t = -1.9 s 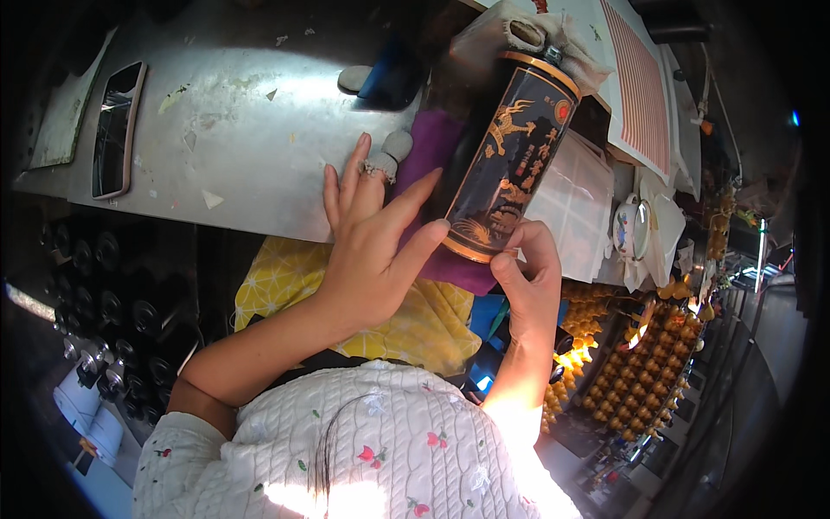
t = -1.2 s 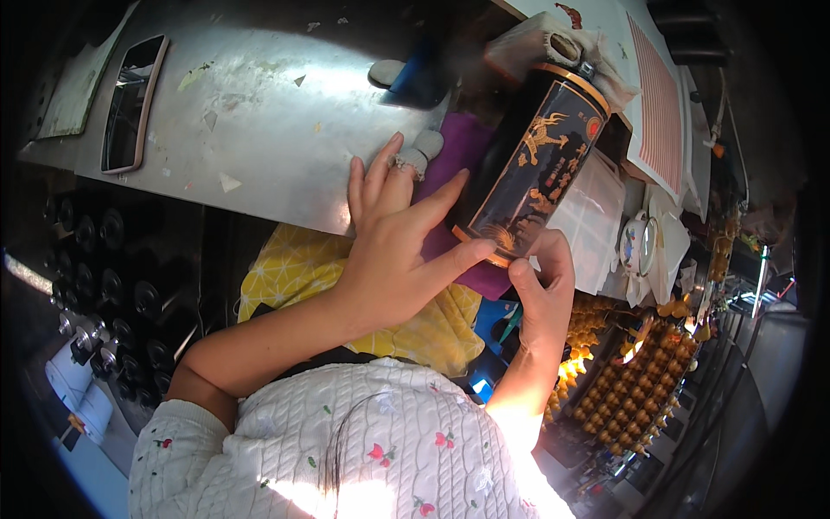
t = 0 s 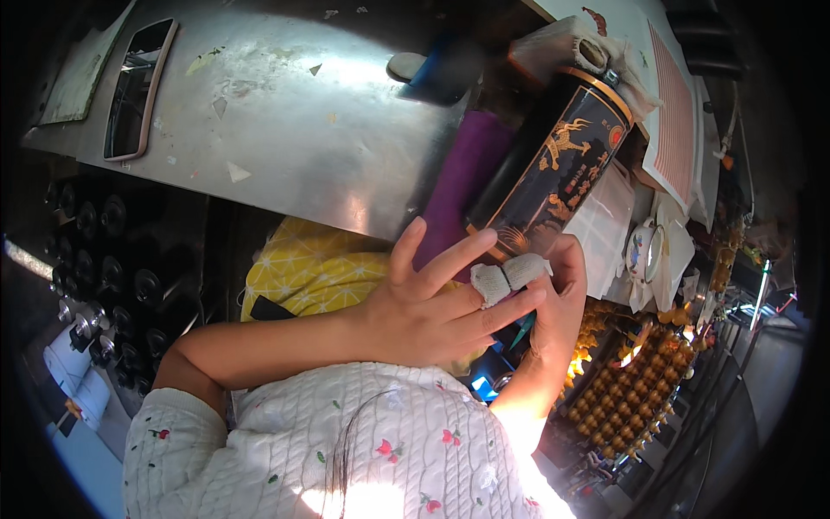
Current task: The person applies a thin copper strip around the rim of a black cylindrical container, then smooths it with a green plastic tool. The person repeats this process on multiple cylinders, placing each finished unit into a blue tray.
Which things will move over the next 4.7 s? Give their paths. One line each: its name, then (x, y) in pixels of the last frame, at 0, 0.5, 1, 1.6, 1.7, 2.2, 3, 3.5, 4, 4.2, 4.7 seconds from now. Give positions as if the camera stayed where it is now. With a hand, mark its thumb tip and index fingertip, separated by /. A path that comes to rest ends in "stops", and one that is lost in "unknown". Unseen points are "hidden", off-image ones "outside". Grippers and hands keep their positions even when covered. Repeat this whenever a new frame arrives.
black bottle with gold label: (550, 166) (555, 170) (523, 156) (527, 154) (525, 154) (529, 155) (515, 150) (524, 150) (514, 148) (509, 146) (524, 144)
thin copper strip: (493, 250) (506, 260) (481, 252) (488, 256) (491, 257) (493, 262) (493, 262) (495, 256) (487, 260) (492, 261) (515, 261)
left hand: (484, 317)/(533, 296) (454, 320)/(484, 260) (469, 303)/(510, 292) (471, 247)/(513, 149) (469, 245)/(508, 145) (474, 246)/(508, 143) (434, 302)/(477, 252) (483, 246)/(533, 186) (426, 284)/(452, 201) (423, 292)/(456, 240) (478, 273)/(522, 224)
right hand: (520, 261)/(539, 253) (530, 264)/(542, 255) (536, 260)/(530, 252) (513, 273)/(527, 270) (525, 269)/(539, 262) (534, 283)/(537, 258) (527, 274)/(530, 278) (513, 269)/(518, 269) (524, 273)/(529, 279) (524, 272)/(528, 280) (523, 269)/(532, 257)

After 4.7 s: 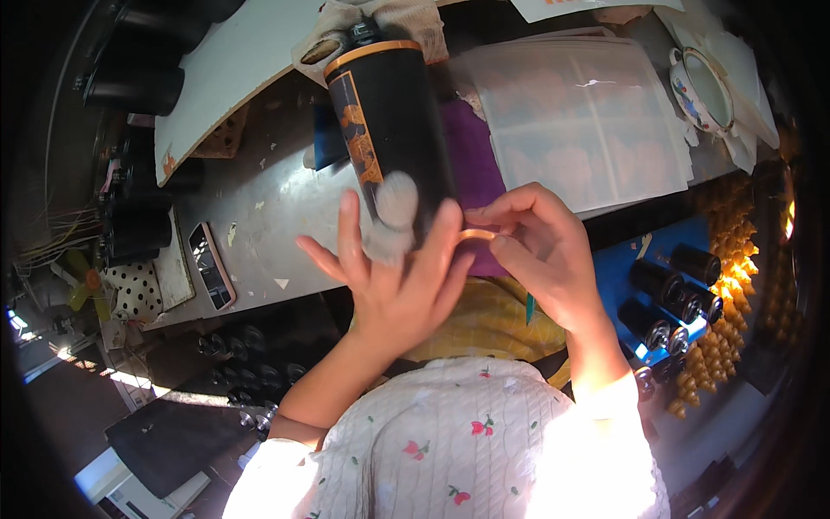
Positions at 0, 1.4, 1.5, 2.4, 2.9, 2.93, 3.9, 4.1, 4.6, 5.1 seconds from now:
thin copper strip: (475, 235) (441, 253) (442, 254) (446, 245) (435, 252) (435, 252) (428, 255) (429, 254) (421, 256) (418, 257)
green plastic scraper: (529, 308) (527, 326) (528, 326) (514, 307) (507, 307) (506, 307) (499, 306) hidden hidden hidden
left hand: (469, 261)/(440, 203) (454, 297)/(387, 235) (457, 297)/(386, 234) (453, 249)/(397, 164) (432, 243)/(371, 162) (432, 243)/(370, 162) (431, 242)/(350, 165) (425, 263)/(348, 191) (449, 308)/(381, 250) (448, 308)/(376, 249)
right hand: (492, 237)/(494, 219) (505, 249)/(515, 255) (506, 249)/(516, 255) (484, 236)/(492, 235) (479, 236)/(490, 231) (479, 236)/(489, 231) (484, 228)/(489, 223) (492, 249)/(484, 219) (470, 272)/(460, 237) (465, 279)/(456, 239)

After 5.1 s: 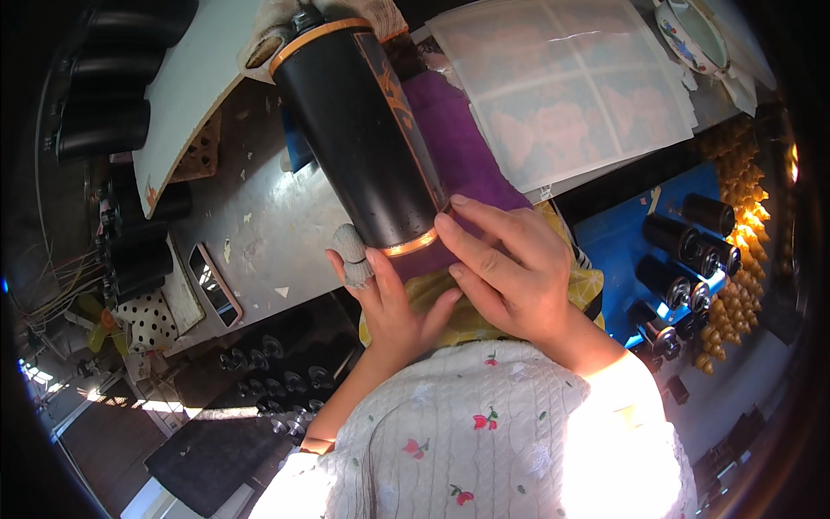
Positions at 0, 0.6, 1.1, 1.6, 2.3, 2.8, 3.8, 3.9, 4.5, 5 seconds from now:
thin copper strip: (411, 247) (411, 246) (416, 242) (422, 240) (428, 234) (416, 238) (409, 243) (409, 242) (417, 236) (425, 236)
left hand: (454, 293)/(367, 244) (450, 283)/(366, 243) (454, 286)/(365, 244) (458, 283)/(375, 245) (453, 277)/(407, 228) (441, 280)/(393, 241) (441, 282)/(353, 248) (441, 282)/(353, 248) (446, 268)/(448, 219) (432, 212)/(385, 122)
right hand: (464, 264)/(443, 224) (449, 268)/(422, 252) (470, 259)/(463, 207) (471, 261)/(460, 213) (468, 264)/(460, 214) (465, 268)/(448, 226) (469, 266)/(448, 226) (469, 266)/(449, 227) (476, 259)/(488, 184) (467, 192)/(453, 165)

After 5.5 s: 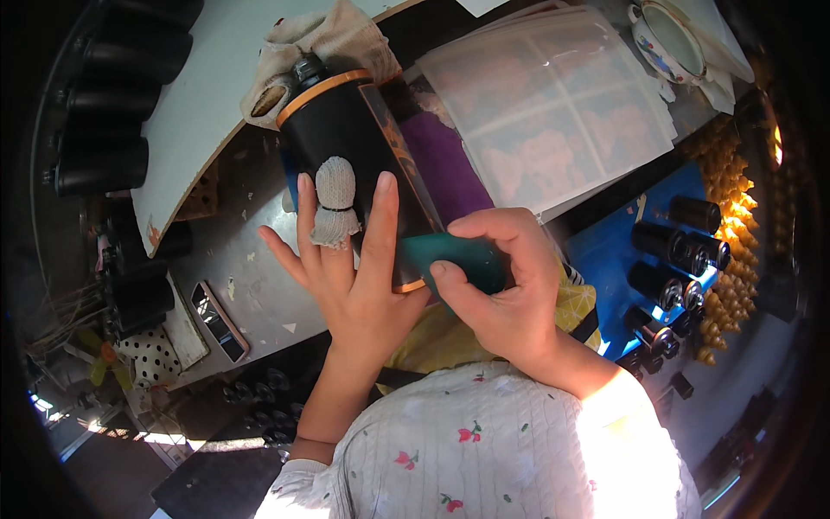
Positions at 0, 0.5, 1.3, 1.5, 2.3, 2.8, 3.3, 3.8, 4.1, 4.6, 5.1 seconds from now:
black bottle with gold label: (361, 175) (361, 178) (371, 175) (364, 178) (365, 179) (371, 173) (383, 187) hidden (729, 370) (676, 323) (731, 370)
green plastic scraper: (454, 261) (479, 253) (482, 251) (476, 256) (474, 269) (478, 268) (524, 226) (680, 366) (708, 400) hidden hidden
left hand: (426, 249)/(383, 174) (430, 263)/(340, 202) (416, 261)/(332, 201) (416, 261)/(325, 205) (433, 255)/(349, 195) (421, 260)/(317, 203) (373, 199)/(289, 160) (521, 367)/(476, 218) outside/(691, 498) outside (576, 416)/(595, 374)
right hand: (447, 264)/(460, 215) (467, 246)/(489, 214) (469, 244)/(488, 214) (465, 252)/(483, 220) (461, 269)/(470, 243) (461, 269)/(477, 242) (525, 216)/(532, 194) (653, 398)/(678, 378) (735, 386)/(736, 391) (688, 326)/(693, 333) (647, 253)/(662, 231)

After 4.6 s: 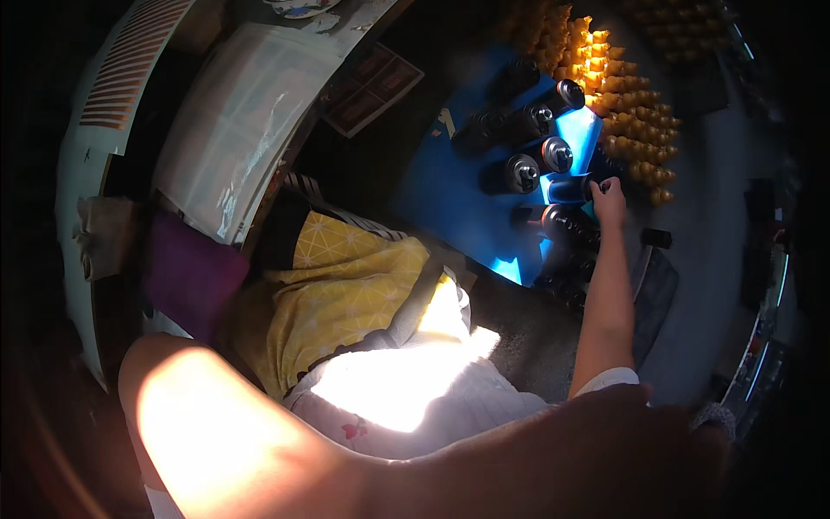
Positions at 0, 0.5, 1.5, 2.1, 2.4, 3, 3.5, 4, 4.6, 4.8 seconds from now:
black bottle with gold label: (573, 191) (472, 203) hidden hidden hidden hidden hidden hidden hidden hidden
green plastic scraper: hidden hidden (310, 122) (261, 59) outside outside (230, 28) (76, 293) hidden hidden
translucent white cover sheet: (240, 130) (240, 130) (235, 111) (198, 53) outside outside stops
plain black bottle: (56, 351) (56, 351) (56, 351) (56, 351) (56, 351) (56, 361) (116, 299) (129, 281) stops
left hand: outside/(647, 483) (289, 374)/(286, 326) (248, 318)/(206, 282) (249, 320)/(206, 284) (234, 326)/(202, 300) (57, 335)/(57, 396) (114, 317)/(97, 277) unknown
right hand: (592, 184)/(605, 185) (364, 170)/(356, 140) (268, 92)/(272, 96) (240, 23)/(237, 20) outside outside (185, 266)/(131, 202) (49, 272)/(37, 178) unknown

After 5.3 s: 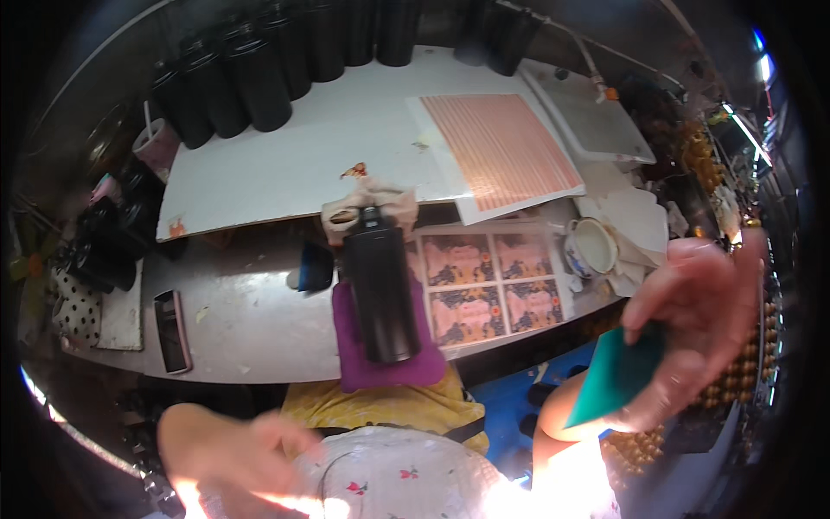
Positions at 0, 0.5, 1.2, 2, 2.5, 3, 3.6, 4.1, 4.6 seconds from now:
green plastic scraper: (616, 374) (438, 376) (505, 356) (558, 335) (598, 277) (532, 333) (475, 345) (423, 301) (490, 271)
plain black bottle: (383, 291) (381, 294) (363, 296) (371, 289) (373, 289) (376, 292) (382, 289) stops
printed decal label: (533, 306) (533, 306) (532, 305) (547, 310) (582, 243) (492, 298) (431, 333) (386, 308) (383, 307)
left hand: outside/(314, 513) (399, 366)/(346, 283) (379, 369)/(332, 291) (383, 341)/(390, 284) (382, 373)/(365, 300) (391, 361)/(352, 278) (387, 378)/(336, 292) (375, 330)/(357, 275) (387, 352)/(392, 318)
right hand: (676, 348)/(686, 207) (414, 341)/(414, 287) (526, 341)/(521, 317) (581, 312)/(586, 308) (604, 247)/(607, 246) (543, 280)/(543, 275) (443, 277)/(444, 271) (413, 253)/(417, 240) (499, 226)/(488, 224)

